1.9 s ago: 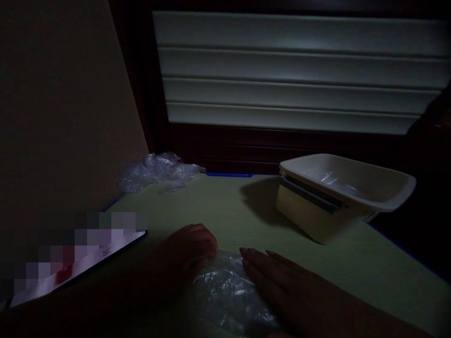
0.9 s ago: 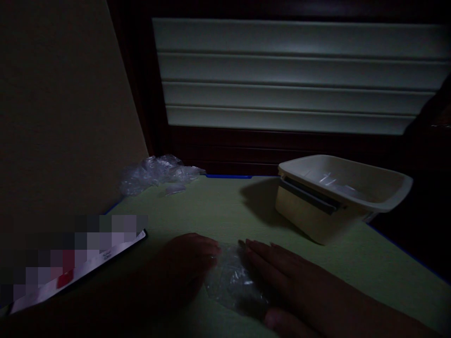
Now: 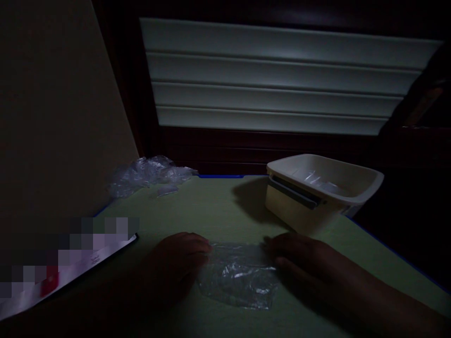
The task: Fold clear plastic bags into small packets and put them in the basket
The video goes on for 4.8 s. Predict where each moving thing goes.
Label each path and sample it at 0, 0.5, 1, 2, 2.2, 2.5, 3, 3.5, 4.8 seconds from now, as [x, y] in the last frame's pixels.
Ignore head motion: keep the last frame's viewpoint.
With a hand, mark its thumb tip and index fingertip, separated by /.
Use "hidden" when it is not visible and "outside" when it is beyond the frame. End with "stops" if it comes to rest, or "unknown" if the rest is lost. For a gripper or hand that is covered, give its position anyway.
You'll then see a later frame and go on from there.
clear plastic bag: [237, 274] [234, 274] [231, 271] [229, 270] [222, 269] [225, 269] [227, 270] [238, 263] [243, 250]
left hand: [198, 265]/[211, 267] [209, 262]/[216, 242] [208, 256]/[203, 264] [207, 261]/[205, 275] [202, 261]/[205, 274] [202, 264]/[212, 273] [217, 291]/[209, 290] [215, 296]/[224, 280] [221, 294]/[226, 283]
right hand: [279, 261]/[265, 257] [261, 244]/[258, 252] [256, 258]/[253, 229] [266, 275]/[243, 245] [243, 336]/[224, 272] [248, 326]/[225, 289] [246, 335]/[230, 286] [263, 269]/[262, 281] outside/[222, 264]

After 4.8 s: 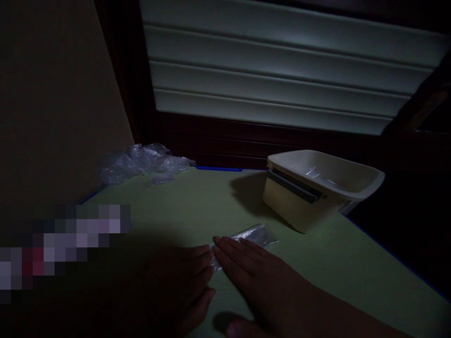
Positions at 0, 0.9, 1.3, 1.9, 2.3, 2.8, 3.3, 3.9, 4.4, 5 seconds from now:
clear plastic bag: [238, 241] [235, 249] [225, 254] [228, 252] [234, 250] [232, 248] [230, 260] [226, 262] stops
left hand: [213, 283]/[218, 273] [211, 287]/[219, 276] [214, 286]/[219, 276] [214, 283]/[221, 275] [215, 284]/[222, 279] [214, 310]/[220, 294] [205, 301]/[229, 283] [207, 289]/[228, 283] [215, 284]/[225, 279] [214, 279]/[217, 286]
right hand: outside/[215, 255] [250, 266]/[257, 226] [241, 285]/[232, 230] [243, 288]/[239, 237] [255, 252]/[260, 223] [249, 270]/[237, 272] [250, 266]/[233, 271] [246, 270]/[235, 276] [244, 265]/[238, 276] [249, 291]/[230, 277]

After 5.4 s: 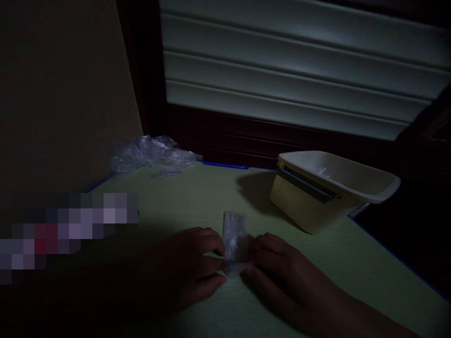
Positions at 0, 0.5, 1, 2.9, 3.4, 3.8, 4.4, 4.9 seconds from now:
clear plastic bag: [235, 244] [234, 243] [231, 241] [228, 244] [230, 240] [231, 245] [236, 252] [232, 260]
left hand: [222, 276]/[223, 280] [222, 282]/[228, 280] [219, 279]/[233, 274] [220, 271]/[223, 277] [218, 274]/[234, 262] [216, 259]/[225, 265] [218, 261]/[223, 267] [215, 250]/[224, 250]
right hand: [246, 269]/[242, 282] [248, 257]/[252, 271] [248, 260]/[248, 268] [252, 281]/[225, 264] [251, 266]/[240, 272] [244, 285]/[236, 266] [246, 263]/[249, 280] [245, 272]/[234, 256]

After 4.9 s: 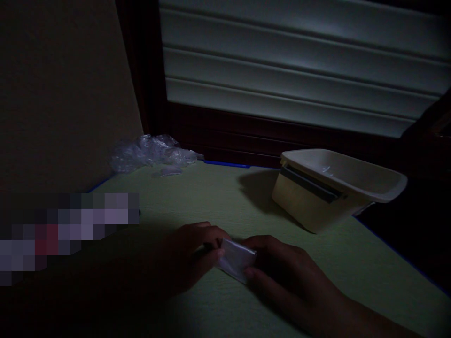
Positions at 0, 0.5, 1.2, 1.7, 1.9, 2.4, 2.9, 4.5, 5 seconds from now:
clear plastic bag: [235, 260] [225, 268] [221, 259] [221, 256] [228, 261] [237, 267] [233, 262] [303, 167] [304, 168]
left hand: [218, 250]/[226, 250] [213, 247]/[230, 238] [214, 244]/[214, 243] [209, 254]/[207, 252] [214, 257]/[212, 257] [225, 266]/[226, 255] [224, 248]/[223, 254] unknown
right hand: [249, 272]/[237, 256] [249, 277]/[228, 269] [244, 288]/[228, 280] [249, 279]/[231, 271] [245, 275]/[233, 247] [250, 259]/[241, 267] [243, 265]/[236, 256] [307, 160]/[304, 157] [303, 165]/[300, 160]

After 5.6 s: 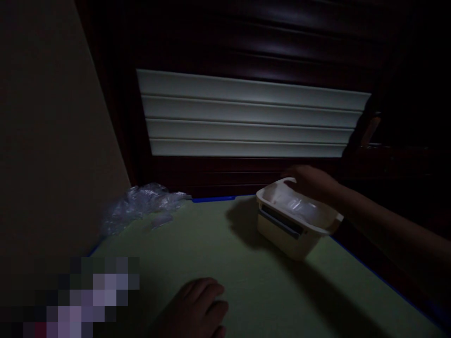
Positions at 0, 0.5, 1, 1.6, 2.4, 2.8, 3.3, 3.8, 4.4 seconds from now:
clear plastic bag: [161, 221] [161, 221] [169, 219] [176, 217] [207, 254] [220, 242] [215, 257] [196, 256] [208, 251]
left hand: [222, 326]/[228, 312] [203, 301]/[205, 307] [174, 226]/[173, 217] [181, 223]/[180, 216] [189, 268]/[189, 265] [181, 271]/[183, 272] [199, 269]/[195, 254] [192, 257]/[189, 261] [178, 253]/[180, 247]
right hand: [282, 182]/[279, 180] [214, 248]/[209, 236] [217, 252]/[212, 243] [216, 251]/[211, 246] [229, 240]/[227, 246] [239, 226]/[240, 236] [230, 233]/[229, 244] [202, 276]/[209, 240] [228, 232]/[229, 250]

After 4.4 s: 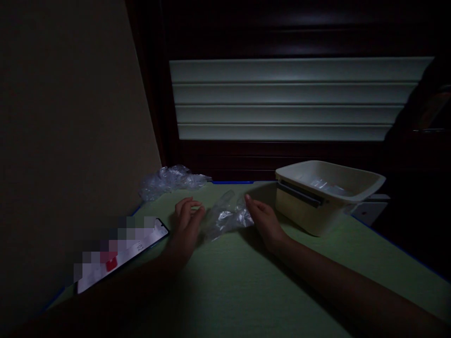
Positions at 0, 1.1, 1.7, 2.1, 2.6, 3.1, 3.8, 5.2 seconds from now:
clear plastic bag: [227, 216] [223, 220] [238, 231] [226, 237] [222, 239] [231, 242] [231, 248] [245, 274]
left hand: [203, 210]/[204, 208] [217, 217]/[210, 219] [221, 222]/[217, 225] [207, 209]/[198, 212] [199, 209]/[196, 204] [222, 240]/[222, 224] [222, 245]/[221, 227] [233, 273]/[237, 244]
right hand: [246, 196]/[246, 214] [226, 224]/[226, 225] [249, 197]/[250, 202] [242, 202]/[244, 206] [245, 200]/[249, 201] [253, 198]/[255, 196] [246, 262]/[242, 235] [232, 203]/[233, 210]

